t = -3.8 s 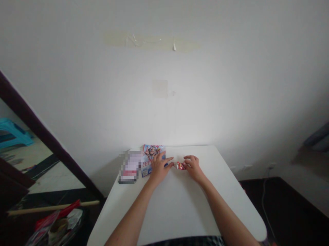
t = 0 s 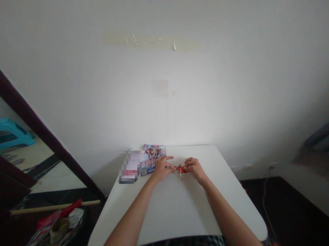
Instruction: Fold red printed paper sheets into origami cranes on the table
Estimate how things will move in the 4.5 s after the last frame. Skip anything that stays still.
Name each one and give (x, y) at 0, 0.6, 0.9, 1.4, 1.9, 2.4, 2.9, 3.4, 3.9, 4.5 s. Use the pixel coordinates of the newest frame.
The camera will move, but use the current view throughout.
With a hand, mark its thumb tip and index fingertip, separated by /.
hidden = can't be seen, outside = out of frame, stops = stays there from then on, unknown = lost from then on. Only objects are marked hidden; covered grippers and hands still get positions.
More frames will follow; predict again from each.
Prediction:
left hand: (175, 169)/(174, 171) (176, 168)/(174, 170) (175, 166)/(174, 169) (175, 166)/(174, 169) (175, 164)/(176, 167) (176, 168)/(175, 171) (175, 165)/(175, 169) (175, 165)/(175, 168) (177, 173)/(176, 161) (176, 171)/(176, 165)

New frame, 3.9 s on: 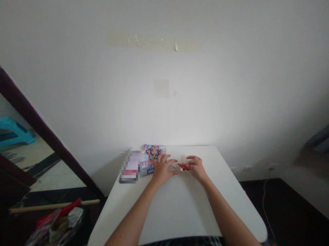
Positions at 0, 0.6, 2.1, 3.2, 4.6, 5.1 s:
red origami crane: (183, 167) (181, 167) (197, 155) (208, 154) stops
blue and red printed paper sheet: (151, 163) (151, 163) (151, 163) (151, 163) (150, 161) (159, 155)
left hand: (177, 173)/(176, 162) (176, 171)/(176, 166) (175, 171)/(177, 164) (175, 170)/(177, 164) (163, 163)/(162, 163) (170, 165)/(169, 165)
right hand: (186, 166)/(186, 167) (185, 165)/(184, 163) (197, 157)/(198, 154) (207, 154)/(213, 150) (181, 170)/(177, 167) (181, 169)/(178, 167)

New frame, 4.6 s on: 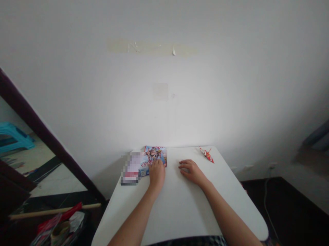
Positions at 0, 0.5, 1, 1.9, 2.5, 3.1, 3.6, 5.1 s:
blue and red printed paper sheet: (151, 163) (160, 157) (170, 157) (179, 165) (180, 171) stops
left hand: (163, 165)/(163, 165) (171, 167)/(170, 167) (175, 168)/(175, 169) (177, 173)/(177, 163) (178, 171)/(181, 165) (180, 169)/(181, 165) (176, 173)/(177, 163) (180, 171)/(177, 161)
right hand: (181, 171)/(178, 168) (182, 170)/(179, 168) (184, 166)/(182, 164) (187, 165)/(184, 166) (184, 167)/(181, 161) (183, 168)/(180, 160) (185, 168)/(186, 158) (183, 170)/(186, 158)

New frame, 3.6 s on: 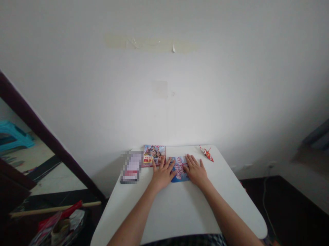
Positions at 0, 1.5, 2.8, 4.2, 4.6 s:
blue and red printed paper sheet: (179, 169) (180, 170) (180, 167) (180, 162) (181, 163)
left hand: (176, 171)/(176, 161) (180, 169)/(177, 160) (181, 179)/(179, 165) (174, 166)/(176, 157) (176, 167)/(178, 162)
right hand: (185, 166)/(186, 157) (182, 168)/(186, 157) (187, 182)/(183, 164) (190, 162)/(192, 155) (191, 161)/(190, 159)

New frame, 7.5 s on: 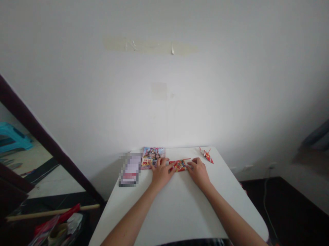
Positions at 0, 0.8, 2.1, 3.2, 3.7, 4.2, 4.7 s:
left hand: (175, 168)/(176, 163) (177, 169)/(175, 163) (174, 170)/(175, 162) (176, 172)/(173, 167) (179, 177)/(181, 169) (176, 173)/(180, 167) (176, 174)/(179, 166)

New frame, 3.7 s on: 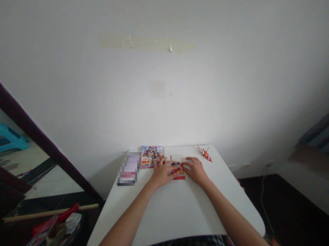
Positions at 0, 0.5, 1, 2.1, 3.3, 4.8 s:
right hand: (185, 168)/(182, 164) (184, 168)/(183, 168) (183, 164)/(182, 164) (181, 155)/(181, 155) (181, 158)/(180, 154) (186, 175)/(182, 168)

